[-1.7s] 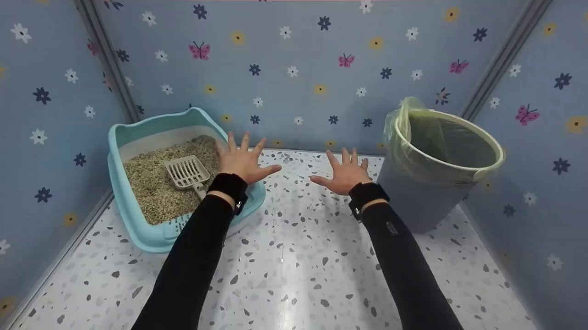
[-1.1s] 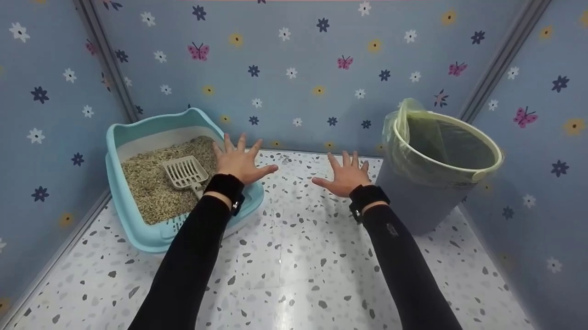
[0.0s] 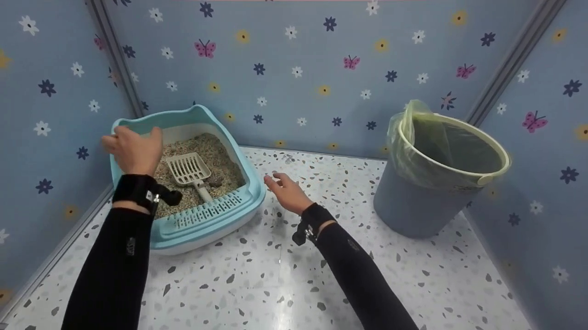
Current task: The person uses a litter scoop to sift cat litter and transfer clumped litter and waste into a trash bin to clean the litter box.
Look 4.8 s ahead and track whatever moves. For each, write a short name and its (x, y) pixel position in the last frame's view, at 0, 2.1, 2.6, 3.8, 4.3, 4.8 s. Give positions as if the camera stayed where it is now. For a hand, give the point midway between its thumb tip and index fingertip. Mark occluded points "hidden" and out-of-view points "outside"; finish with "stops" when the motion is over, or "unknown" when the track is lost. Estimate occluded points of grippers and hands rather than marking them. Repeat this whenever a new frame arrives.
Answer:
turquoise litter box: (188, 180) (192, 181) (217, 187) (226, 188) (245, 189) (256, 192)
right hand: (263, 172) (253, 190) (275, 201) (277, 186) (295, 194) (305, 200)

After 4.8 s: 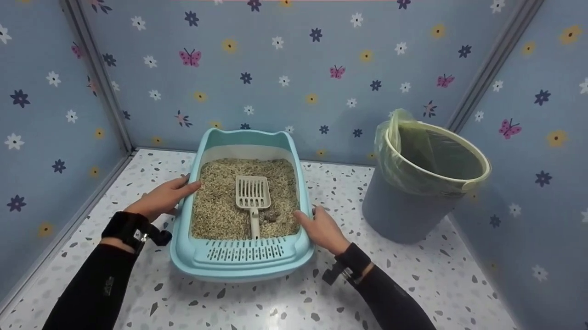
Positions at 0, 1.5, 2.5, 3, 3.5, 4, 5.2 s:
turquoise litter box: (246, 204) (264, 213) stops
white slotted litter scoop: (253, 197) (253, 197) (253, 197) (253, 197) (273, 205) (269, 204) (302, 211)
left hand: (192, 173) (211, 185) (207, 193) stops
right hand: (295, 209) (315, 226) (317, 216) (276, 228) (268, 226) (272, 220) (310, 199)

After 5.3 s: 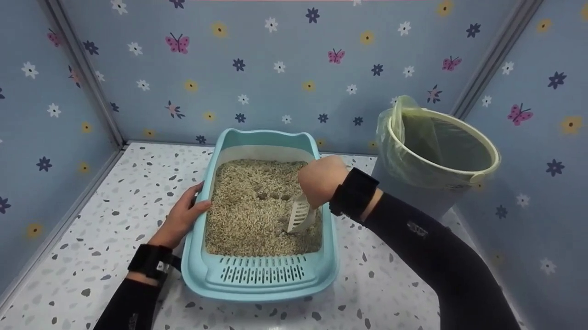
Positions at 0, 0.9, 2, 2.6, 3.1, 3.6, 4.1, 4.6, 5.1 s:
white slotted litter scoop: (301, 212) (311, 234) (285, 229) (276, 227) (257, 227) (246, 227) (240, 225) (235, 212) (239, 198)
bunch of gray-brown litter clumps: (288, 226) (288, 226) (279, 226) (274, 225) (256, 223) (243, 223) (240, 221) (243, 211) (247, 199)
right hand: (309, 195) (306, 209) (288, 212) (283, 211) (265, 221) (254, 224) (251, 219) (252, 213) (255, 204)

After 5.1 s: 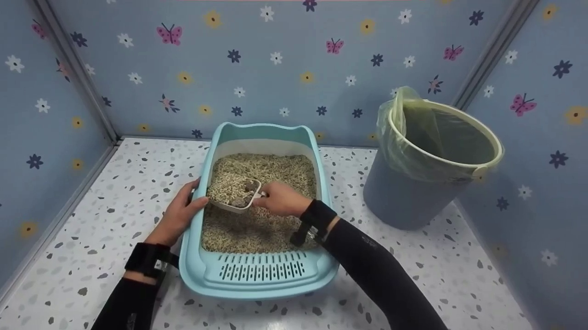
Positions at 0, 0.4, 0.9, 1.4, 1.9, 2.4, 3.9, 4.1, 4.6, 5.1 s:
white slotted litter scoop: (236, 194) (245, 187) (255, 188) (264, 189) (266, 186) (270, 189) (272, 197) (283, 200) (273, 206) (282, 203)
bunch of gray-brown litter clumps: (244, 195) (255, 190) (261, 190) (271, 193) (272, 191) (278, 192) (285, 201) (297, 203) (287, 207) (296, 204)
right hand: (252, 200) (263, 195) (269, 199) (277, 202) (280, 200) (285, 199) (294, 203) (296, 204) (297, 208) (300, 206)

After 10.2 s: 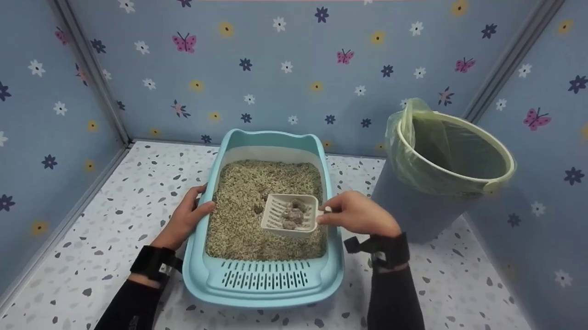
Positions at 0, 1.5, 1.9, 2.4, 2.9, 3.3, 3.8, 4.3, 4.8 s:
white slotted litter scoop: (292, 214) (291, 216) (289, 219) (295, 219) (295, 217) (294, 215) (298, 208) (317, 189) (356, 151)
bunch of gray-brown litter clumps: (295, 215) (297, 216) (291, 218) (297, 219) (297, 216) (296, 215) (300, 208) (319, 191) (359, 153)
right hand: (311, 218) (309, 218) (311, 221) (311, 220) (313, 221) (311, 221) (316, 215) (338, 199) (381, 166)

